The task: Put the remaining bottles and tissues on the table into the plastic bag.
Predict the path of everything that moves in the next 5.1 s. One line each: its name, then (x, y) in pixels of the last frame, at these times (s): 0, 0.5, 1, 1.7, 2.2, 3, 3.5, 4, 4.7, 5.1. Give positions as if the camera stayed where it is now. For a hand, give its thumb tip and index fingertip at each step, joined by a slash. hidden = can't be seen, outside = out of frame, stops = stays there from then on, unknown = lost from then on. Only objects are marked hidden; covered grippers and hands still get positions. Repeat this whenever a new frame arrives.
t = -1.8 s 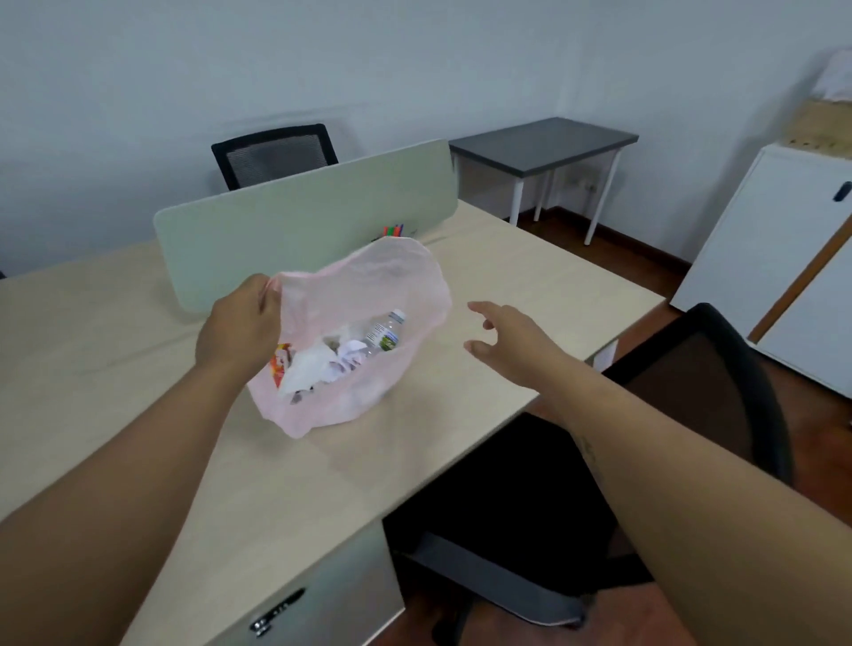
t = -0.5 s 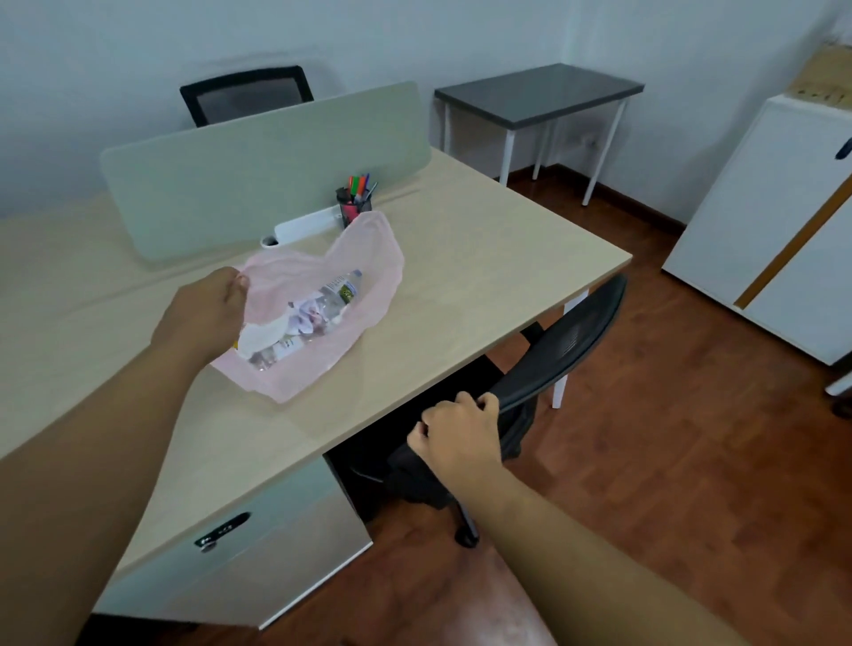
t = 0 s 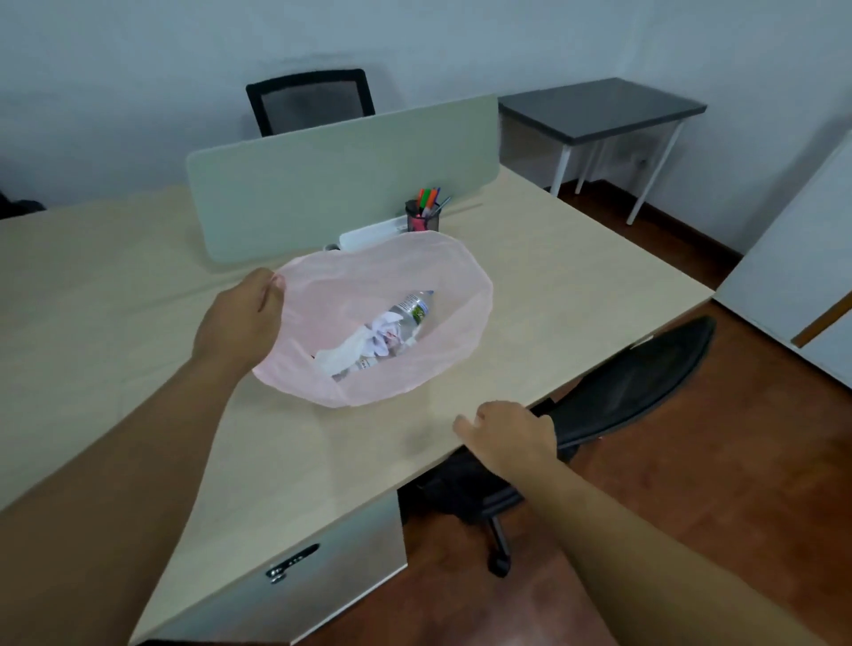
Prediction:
pink plastic bag: (375, 320) (271, 334) (133, 356) (82, 376) (90, 362) (28, 395) (9, 425) (42, 404) (57, 391) (19, 392)
black mesh office chair: (559, 426) (459, 467) hidden hidden hidden hidden hidden hidden hidden hidden
blue-label plastic bottle: hidden outside outside outside outside (33, 436) stops
bunch of white tissues: hidden hidden outside outside outside outside outside outside (63, 382) hidden
left hand: (278, 279)/(271, 303) (99, 298)/(103, 317) outside outside outside outside outside outside (16, 396)/(19, 354) outside
right hand: (467, 411)/(483, 432) (380, 276)/(374, 267) (129, 315)/(123, 317) (46, 338)/(67, 334) (67, 298)/(90, 294) outside outside outside/(14, 329) (53, 310)/(66, 315) outside

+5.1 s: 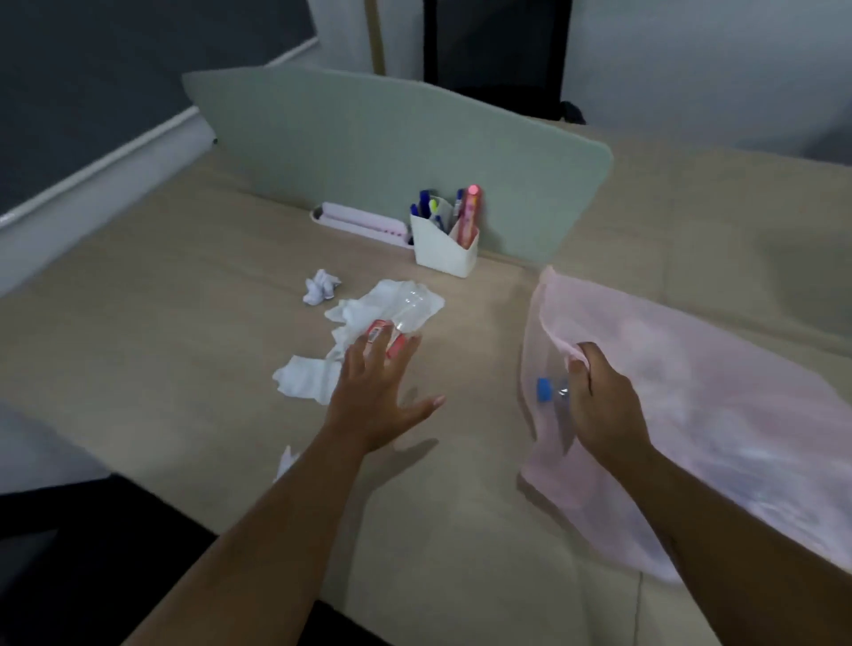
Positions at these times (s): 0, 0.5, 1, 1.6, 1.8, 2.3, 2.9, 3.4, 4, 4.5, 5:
pink plastic bag: (679, 420) (575, 401) (568, 389) (579, 389) (594, 412) (676, 433) (691, 441) (663, 412) (683, 424) (688, 431) (641, 400)
red-label plastic bottle: (395, 328) (395, 328) (395, 328) (395, 328) (395, 328) (395, 328) (395, 328) (395, 328) (589, 361) (582, 346) (582, 346)
small white tissue pieces: (306, 378) (306, 378) (306, 378) (316, 351) (317, 332) (586, 317) (602, 373) hidden hidden hidden hidden
left hand: (440, 398)/(413, 332) (334, 456)/(273, 397) (363, 392)/(332, 326) (322, 376)/(315, 377) (320, 355)/(307, 355) (596, 343)/(574, 346) (602, 407)/(594, 356) (406, 359)/(385, 298) (560, 384)/(582, 331) (530, 337)/(508, 308) (412, 300)/(370, 257)
right hand: (574, 359)/(568, 356) (487, 375)/(483, 371) (521, 368)/(519, 370) (533, 359)/(531, 360) (565, 350)/(565, 347) (790, 367)/(777, 372) (730, 347)/(723, 348) (612, 320)/(617, 311) (802, 320)/(798, 326) (727, 332)/(721, 339) (629, 309)/(634, 303)

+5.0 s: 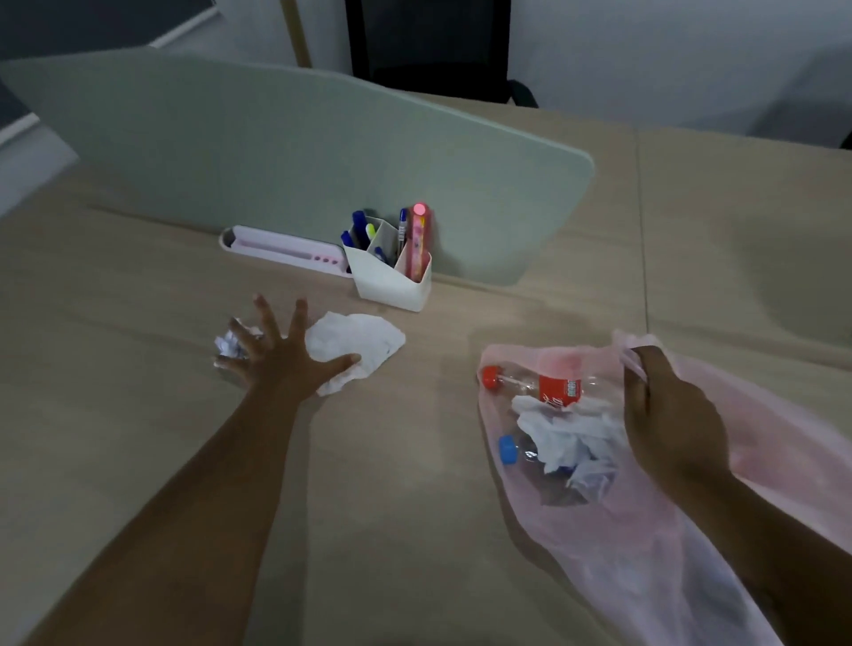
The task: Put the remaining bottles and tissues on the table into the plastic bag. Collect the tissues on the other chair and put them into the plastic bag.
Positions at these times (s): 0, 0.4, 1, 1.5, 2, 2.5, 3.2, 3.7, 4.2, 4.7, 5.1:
pink plastic bag: (659, 486) (663, 499) (644, 466) (664, 466) (564, 330) (410, 285) (392, 352) (423, 351) (420, 337) stops
flat white tissue: (354, 344) (323, 337) (752, 453) (831, 544) hidden hidden hidden hidden hidden hidden hidden
crumpled paper ball: (233, 346) (365, 361) (650, 394) (675, 448) hidden hidden hidden hidden hidden hidden hidden
left hand: (359, 355)/(301, 299) (315, 358)/(297, 359) (746, 517)/(732, 454) (538, 413)/(539, 423) (497, 163)/(506, 201) (163, 329)/(185, 379) outside outside outside outside outside
right hand: (634, 367)/(635, 352) (636, 372)/(639, 357) outside outside outside (835, 356)/(792, 379) outside outside outside outside outside

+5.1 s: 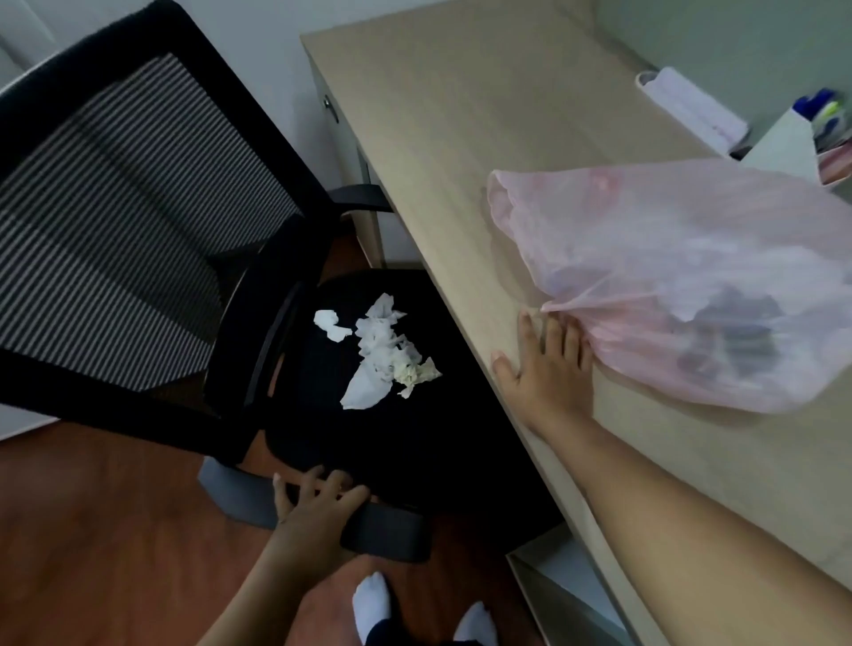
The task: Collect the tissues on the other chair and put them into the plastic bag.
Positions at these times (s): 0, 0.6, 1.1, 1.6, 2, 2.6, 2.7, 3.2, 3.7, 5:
pink plastic bag: (686, 280) (686, 280) (686, 280) (686, 280) (686, 280) (686, 280) (686, 280) (686, 280) (686, 280) (634, 290)
crumpled white and cream tissues: (381, 354) (381, 354) (390, 325) (365, 334) (379, 326) (375, 317) (374, 309) (355, 363) (360, 356) outside
left hand: (370, 550)/(367, 496) (423, 403)/(408, 338) (411, 370)/(403, 340) (385, 360)/(359, 309) (399, 366)/(389, 306) (385, 350)/(387, 297) (376, 335)/(379, 313) (362, 420)/(373, 371) (362, 380)/(366, 364) (828, 292)/(837, 258)
right hand: (500, 357)/(529, 318) (481, 330)/(514, 296) (485, 329)/(519, 294) (486, 329)/(517, 292) (486, 328)/(516, 290) (487, 328)/(516, 291) (487, 329)/(517, 292) (484, 329)/(514, 292) (488, 330)/(513, 294) outside

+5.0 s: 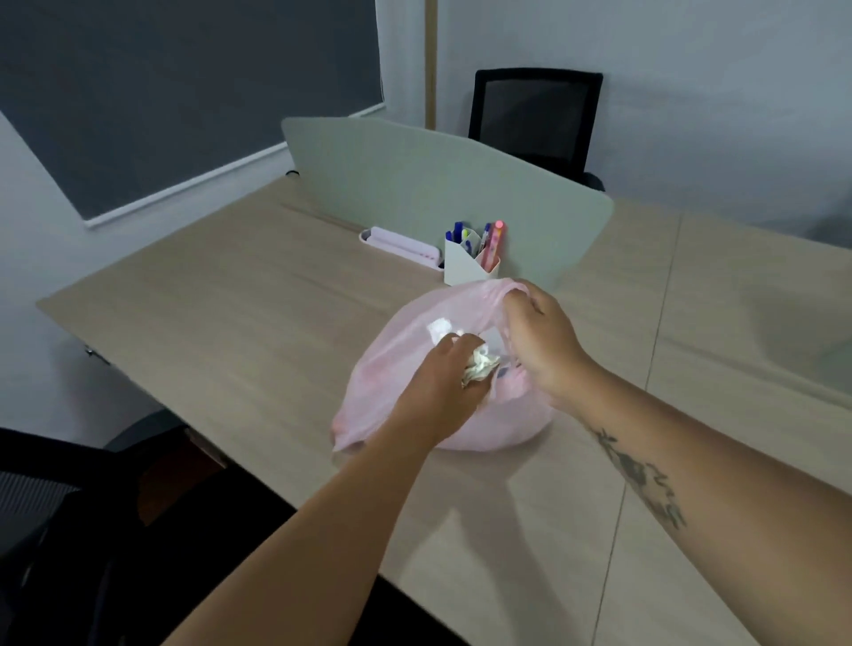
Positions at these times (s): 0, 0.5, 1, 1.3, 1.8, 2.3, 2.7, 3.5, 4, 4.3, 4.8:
pink plastic bag: (446, 370) (464, 375) (470, 373) (471, 369) (418, 324) (394, 382) (411, 384) (395, 383) (397, 384) (405, 394) (444, 409)
black mesh office chair: (120, 553) (120, 553) (120, 553) (120, 553) (120, 553) (120, 553) outside outside (183, 632) outside outside
crumpled white and cream tissues: (473, 357) (553, 356) (553, 356) (553, 356) hidden hidden hidden hidden hidden hidden hidden
left hand: (488, 372)/(482, 348) (505, 391)/(483, 350) (427, 424)/(395, 409) (371, 402)/(373, 407) (277, 254)/(285, 270) (8, 400)/outside outside outside (108, 583)/(36, 548) (183, 463)/(38, 428) (319, 374)/(309, 354)
right hand: (514, 298)/(496, 312) (561, 288)/(548, 297) (573, 268)/(561, 282) (582, 256)/(576, 278) (551, 213)/(554, 232) (449, 258)/(447, 256) (403, 287)/(409, 285) (385, 301)/(395, 295) (425, 282)/(429, 282) (442, 278)/(444, 285) (494, 284)/(491, 300)

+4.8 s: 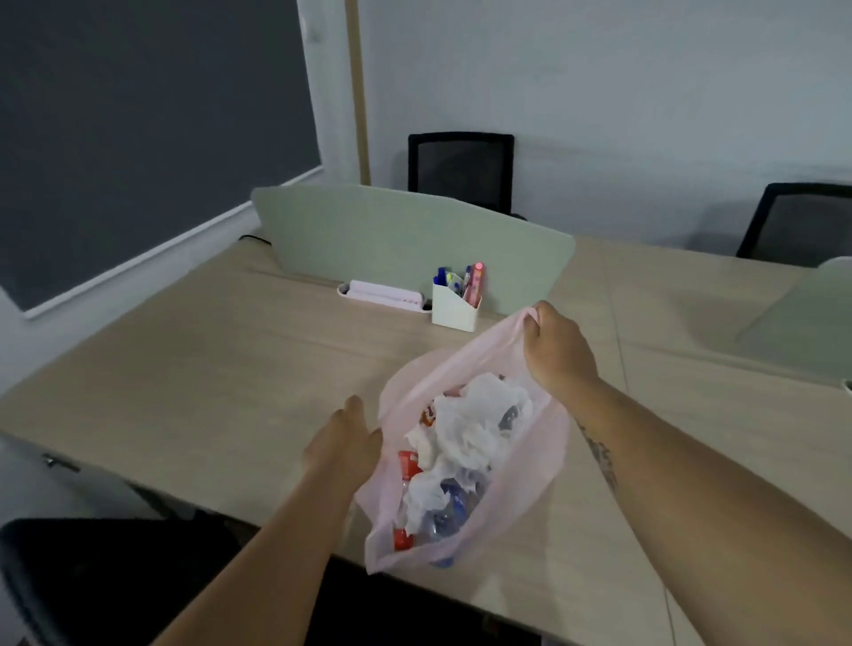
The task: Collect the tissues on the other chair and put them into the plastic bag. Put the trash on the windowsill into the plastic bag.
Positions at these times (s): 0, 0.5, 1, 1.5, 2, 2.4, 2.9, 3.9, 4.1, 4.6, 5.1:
pink plastic bag: (463, 440) (456, 417) (353, 321) outside hidden hidden hidden hidden hidden hidden hidden
left hand: (378, 423)/(360, 407) (360, 338)/(360, 346) (158, 290)/(169, 305) unknown
right hand: (534, 316)/(532, 329) (545, 319)/(552, 330) (465, 150)/(461, 170) outside unknown

